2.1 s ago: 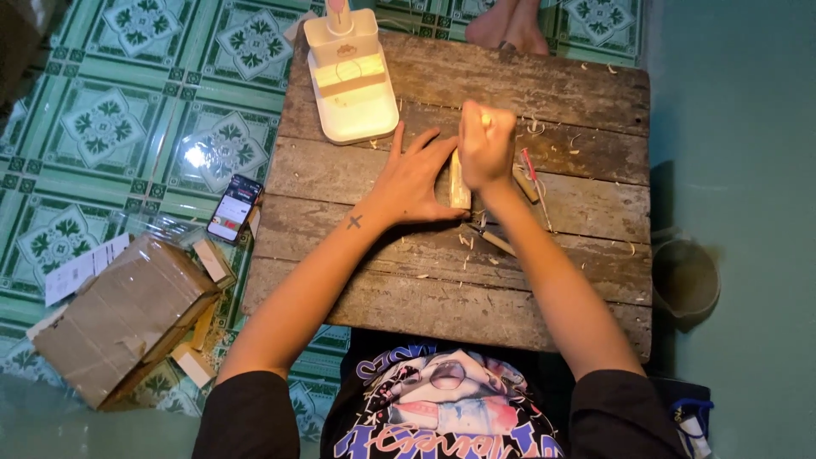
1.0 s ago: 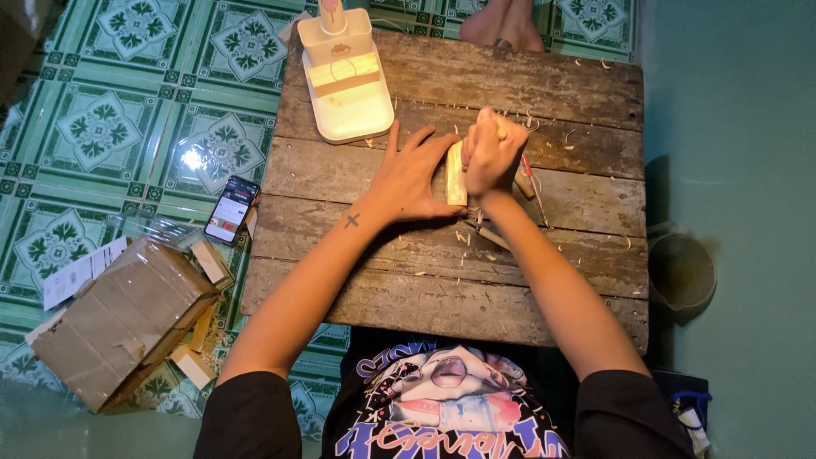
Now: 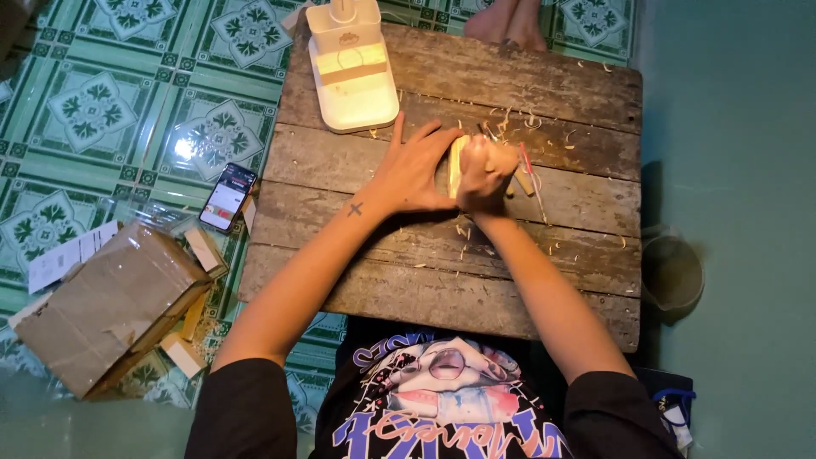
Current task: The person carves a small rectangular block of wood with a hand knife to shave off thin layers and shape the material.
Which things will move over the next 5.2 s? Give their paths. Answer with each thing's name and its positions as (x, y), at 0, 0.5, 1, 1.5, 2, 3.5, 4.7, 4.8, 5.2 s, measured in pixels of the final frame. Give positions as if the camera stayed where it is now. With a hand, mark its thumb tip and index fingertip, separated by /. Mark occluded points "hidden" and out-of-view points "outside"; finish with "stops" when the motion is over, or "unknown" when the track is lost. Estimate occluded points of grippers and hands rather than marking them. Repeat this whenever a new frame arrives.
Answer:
wooden-handled carving knife: (482, 158) (492, 133) (496, 134) (490, 149) (500, 158) (507, 171) (514, 183) stops
left hand: (458, 206)/(461, 132) (460, 208)/(460, 134) (460, 210)/(461, 136) (460, 214)/(466, 138) (450, 170)/(465, 145) (485, 133)/(477, 124) stops
right hand: (502, 144)/(473, 149) (494, 86)/(489, 133) (496, 91)/(492, 137) (501, 118)/(493, 149) (491, 152)/(495, 162) (489, 163)/(505, 170) (500, 167)/(506, 181) (498, 167)/(504, 181) (500, 169)/(507, 187)

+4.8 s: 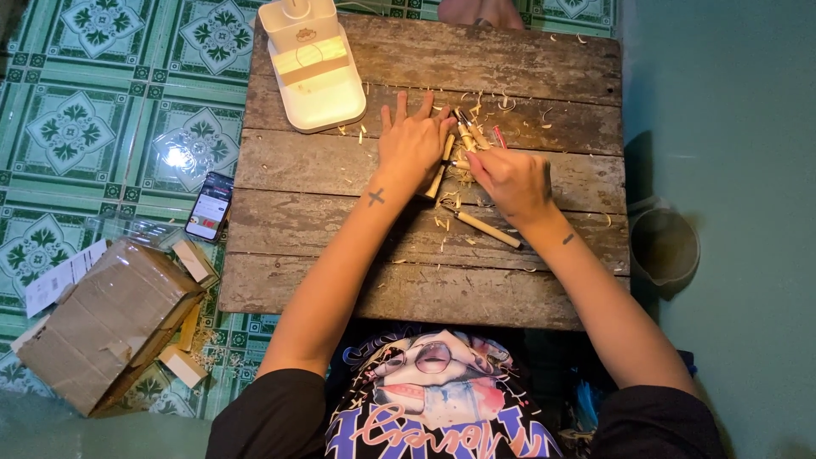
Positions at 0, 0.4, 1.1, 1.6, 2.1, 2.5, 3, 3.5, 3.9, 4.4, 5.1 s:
small rectangular wood block: (439, 168) (439, 170) (438, 172) (408, 153) (414, 155) (421, 162) (427, 170) (428, 179) (425, 175) stops
wooden-handled carving knife: (485, 170) (484, 175) (482, 170) (458, 171) (454, 189) (472, 205) (500, 186) (502, 161) (491, 106) (461, 120) (449, 116)
left hand: (451, 117)/(446, 111) (451, 117)/(445, 112) (454, 117)/(449, 110) (426, 103)/(426, 128) (439, 119)/(429, 139) (410, 104)/(431, 124) (429, 117)/(443, 135) (438, 130)/(430, 146) (418, 133)/(429, 128) (428, 213)/(419, 132) (430, 209)/(424, 134)
right hand: (468, 155)/(476, 168) (469, 156)/(480, 174) (474, 173)/(478, 163) (449, 172)/(439, 149) (445, 190)/(435, 165) (459, 206)/(455, 180) (499, 197)/(494, 172) (484, 161)/(482, 163) (478, 102)/(466, 71) (463, 76)/(465, 114) (456, 68)/(458, 114)

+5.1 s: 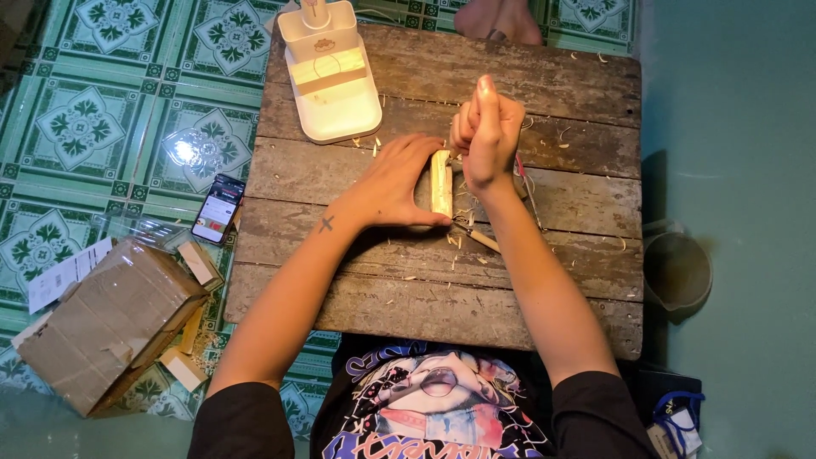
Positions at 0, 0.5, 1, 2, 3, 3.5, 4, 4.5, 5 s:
wooden-handled carving knife: (474, 133) (473, 135) (472, 136) (476, 161) (494, 157) (487, 155) (481, 162) (476, 168) (476, 157)
right hand: (485, 84)/(483, 131) (485, 86)/(481, 133) (480, 89)/(482, 140) (481, 128)/(476, 181) (545, 118)/(526, 167) (523, 119)/(507, 171) (492, 131)/(484, 181) (480, 140)/(476, 190) (486, 126)/(483, 174)

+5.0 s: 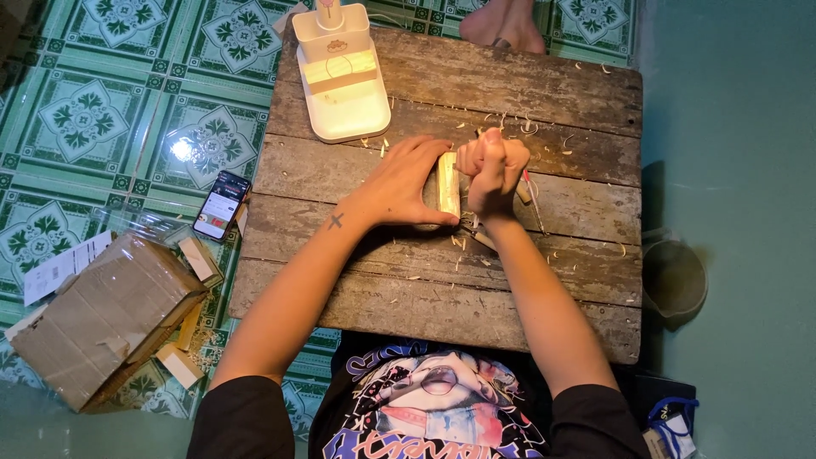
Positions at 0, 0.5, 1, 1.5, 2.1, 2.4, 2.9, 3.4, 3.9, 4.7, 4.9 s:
wooden-handled carving knife: (482, 159) (466, 127) (472, 163) (459, 153) (467, 139) (469, 152) (466, 142) (466, 163) (467, 156) (470, 139) (473, 144)
right hand: (493, 129)/(488, 176) (466, 79)/(460, 124) (481, 126)/(469, 172) (456, 119)/(452, 162) (478, 91)/(467, 143) (480, 111)/(464, 160) (481, 94)/(465, 144) (472, 120)/(460, 170) (452, 132)/(470, 181) (477, 85)/(464, 147) (486, 98)/(471, 162)

